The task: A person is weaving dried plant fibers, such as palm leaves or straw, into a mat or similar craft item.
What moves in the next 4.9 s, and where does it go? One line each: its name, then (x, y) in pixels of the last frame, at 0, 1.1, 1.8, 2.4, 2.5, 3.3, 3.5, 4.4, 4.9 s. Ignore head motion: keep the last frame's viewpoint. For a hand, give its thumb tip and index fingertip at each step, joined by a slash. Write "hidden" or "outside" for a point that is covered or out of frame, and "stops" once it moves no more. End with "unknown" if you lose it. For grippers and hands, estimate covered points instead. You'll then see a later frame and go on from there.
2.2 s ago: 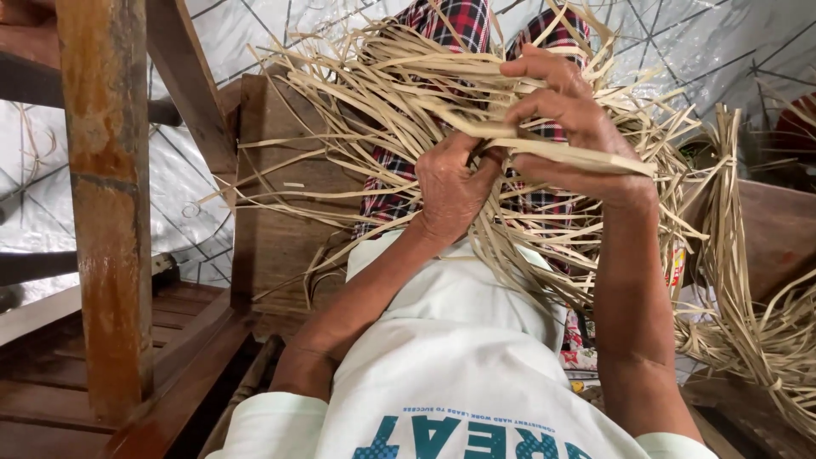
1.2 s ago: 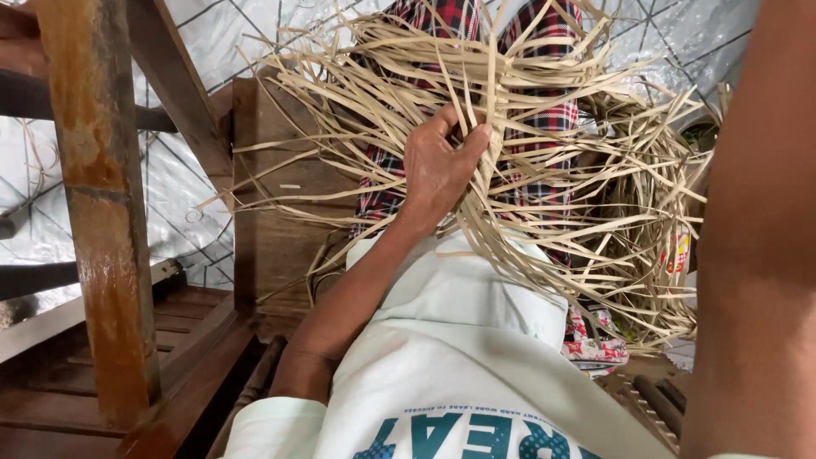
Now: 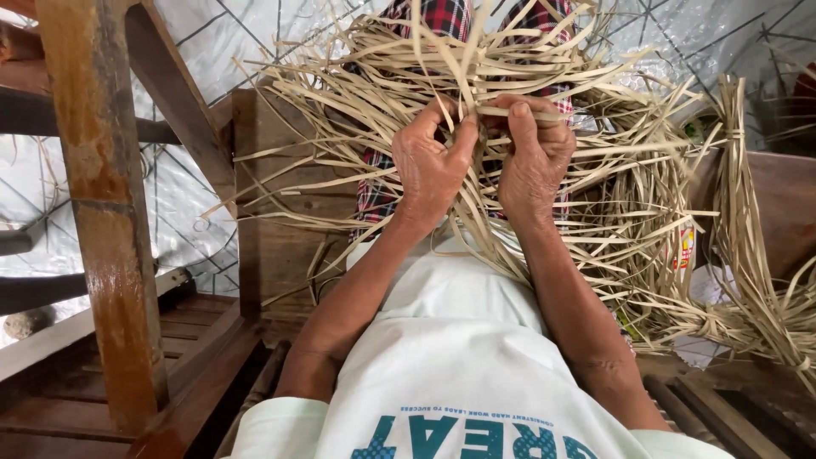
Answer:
left hand: (468, 117)/(470, 115) (451, 132)/(447, 139) (351, 193)/(348, 173) (444, 120)/(424, 108) (455, 115)/(430, 108) (463, 106)/(461, 106) (461, 103)/(461, 110) (463, 123)/(460, 116) (471, 120)/(444, 129)
right hand: (522, 108)/(507, 105) (445, 210)/(460, 168) (432, 187)/(489, 112) (434, 189)/(486, 117) (437, 191)/(488, 121) (434, 189)/(483, 119) (437, 193)/(480, 121) (809, 15)/outside (506, 146)/(501, 121)

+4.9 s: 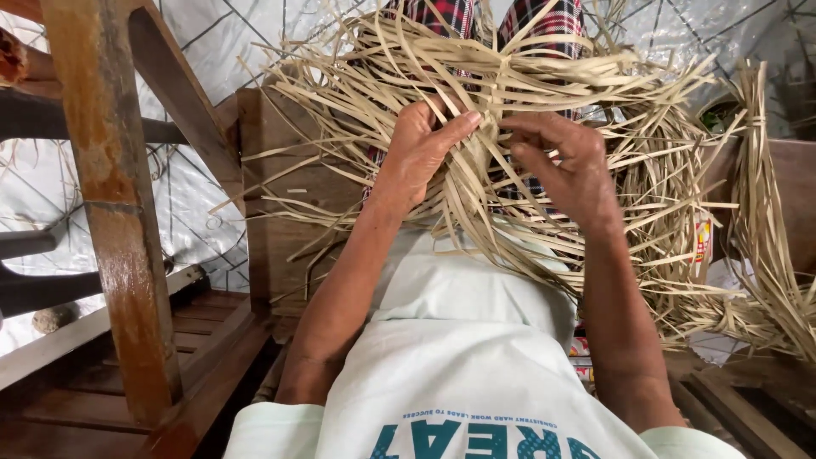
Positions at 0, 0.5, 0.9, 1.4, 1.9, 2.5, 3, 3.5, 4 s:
left hand: (473, 122)/(446, 132) (479, 128)/(481, 121) (482, 128)/(482, 121) (482, 130)/(482, 124) (457, 133)/(448, 145) (451, 148)/(452, 151) (448, 149)/(451, 150) (449, 145)/(453, 146) (450, 133)/(459, 151)
right hand: (510, 147)/(504, 122) (533, 92)/(522, 87) (478, 110)/(481, 95) (470, 100)/(480, 93) (477, 91)/(485, 86) (481, 92)/(490, 89) (455, 98)/(462, 101) (455, 130)/(464, 124) (489, 199)/(475, 196)

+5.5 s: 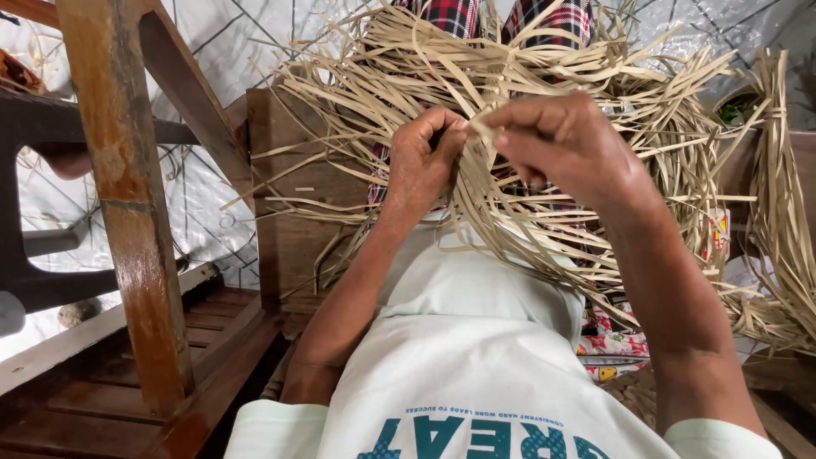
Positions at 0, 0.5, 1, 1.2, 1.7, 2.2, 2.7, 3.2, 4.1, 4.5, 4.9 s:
partly woven palm-leaf mat: (479, 140) (479, 142) (481, 143) (483, 142) (487, 133) (489, 134) (492, 134) (493, 140) (493, 135) (496, 132) (487, 135)
left hand: (469, 128)/(470, 137) (469, 132)/(466, 137) (465, 132)/(467, 138) (469, 132)/(475, 132) (466, 120)/(478, 127) (475, 115)/(479, 128) (480, 111)/(482, 130) (484, 127)/(486, 117) (482, 124)/(483, 129) (481, 112)/(483, 134) (485, 116)/(467, 131)
right hand: (499, 145)/(482, 131) (468, 135)/(435, 100) (456, 86)/(462, 92) (457, 96)/(462, 96) (525, 156)/(516, 157) (616, 144)/(618, 134) (523, 140)/(509, 138) (479, 104)/(463, 79) (471, 94)/(478, 86) (546, 146)/(553, 110) (651, 130)/(687, 152)

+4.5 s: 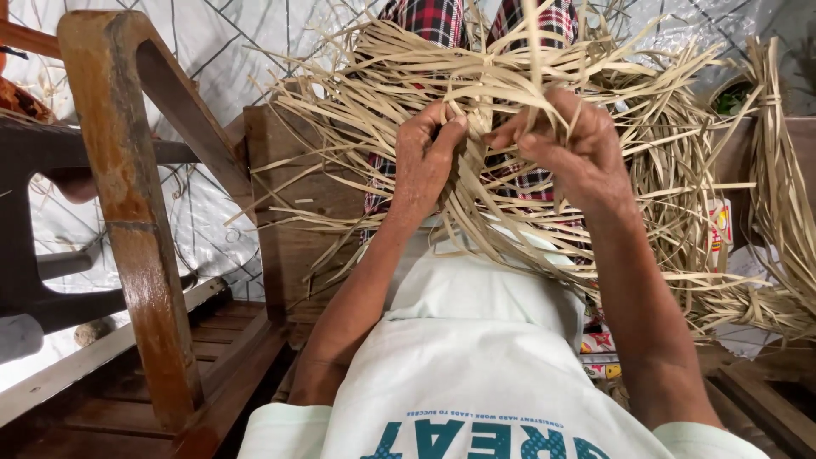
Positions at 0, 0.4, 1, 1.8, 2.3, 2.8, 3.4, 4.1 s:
partly woven palm-leaf mat: (474, 135) (471, 138) (470, 143) (456, 141) (455, 142) (459, 139) stops
left hand: (460, 117)/(464, 137) (466, 120)/(449, 135) (469, 107)/(463, 123) (377, 89)/(374, 91) (426, 128)/(433, 125) (435, 117)/(432, 145) (452, 113)/(448, 130) (451, 111)/(447, 125)
right hand: (524, 147)/(526, 111) (633, 123)/(672, 143) (429, 224)/(484, 129) (441, 209)/(484, 129) (445, 206)/(485, 124) (446, 207)/(481, 127) (447, 209)/(484, 129) (493, 145)/(475, 152)

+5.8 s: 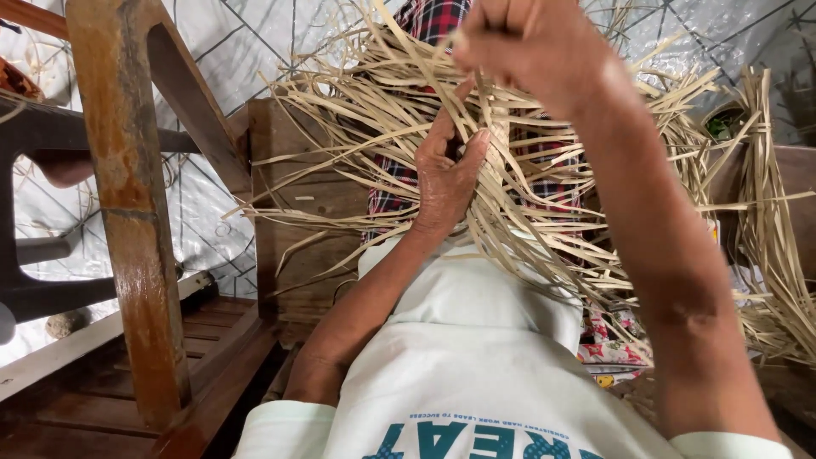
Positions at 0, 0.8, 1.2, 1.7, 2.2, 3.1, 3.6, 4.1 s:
partly woven palm-leaf mat: (490, 144) (488, 138) (487, 139) (482, 138) (484, 139) (461, 138) (453, 135) (446, 140)
left hand: (488, 141)/(466, 84) (487, 122)/(487, 115) (487, 122)/(484, 116) (473, 109)/(477, 117) (460, 100)/(457, 138) (435, 148)/(432, 131) (310, 190)/(310, 164) (398, 126)/(397, 129)

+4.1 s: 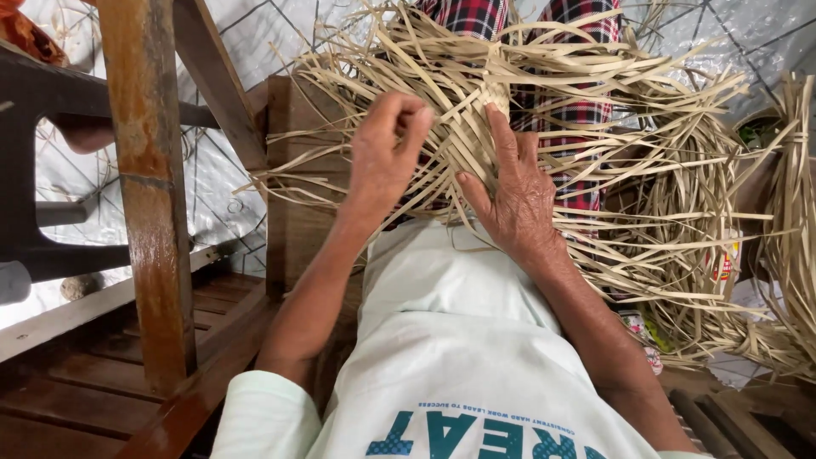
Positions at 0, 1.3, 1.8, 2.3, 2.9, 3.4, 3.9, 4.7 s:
left hand: (428, 111)/(426, 115) (449, 128)/(449, 143) (455, 140)/(453, 150) (451, 140)/(455, 142) (458, 127)/(467, 147) (455, 121)/(459, 148) (457, 130)/(453, 138) (467, 127)/(464, 109)
right hand: (457, 174)/(492, 108) (499, 140)/(493, 114) (450, 108)/(448, 112) (452, 111)/(448, 104) (534, 154)/(517, 161) (659, 182)/(671, 183) (490, 153)/(509, 163) (466, 129)/(443, 91)

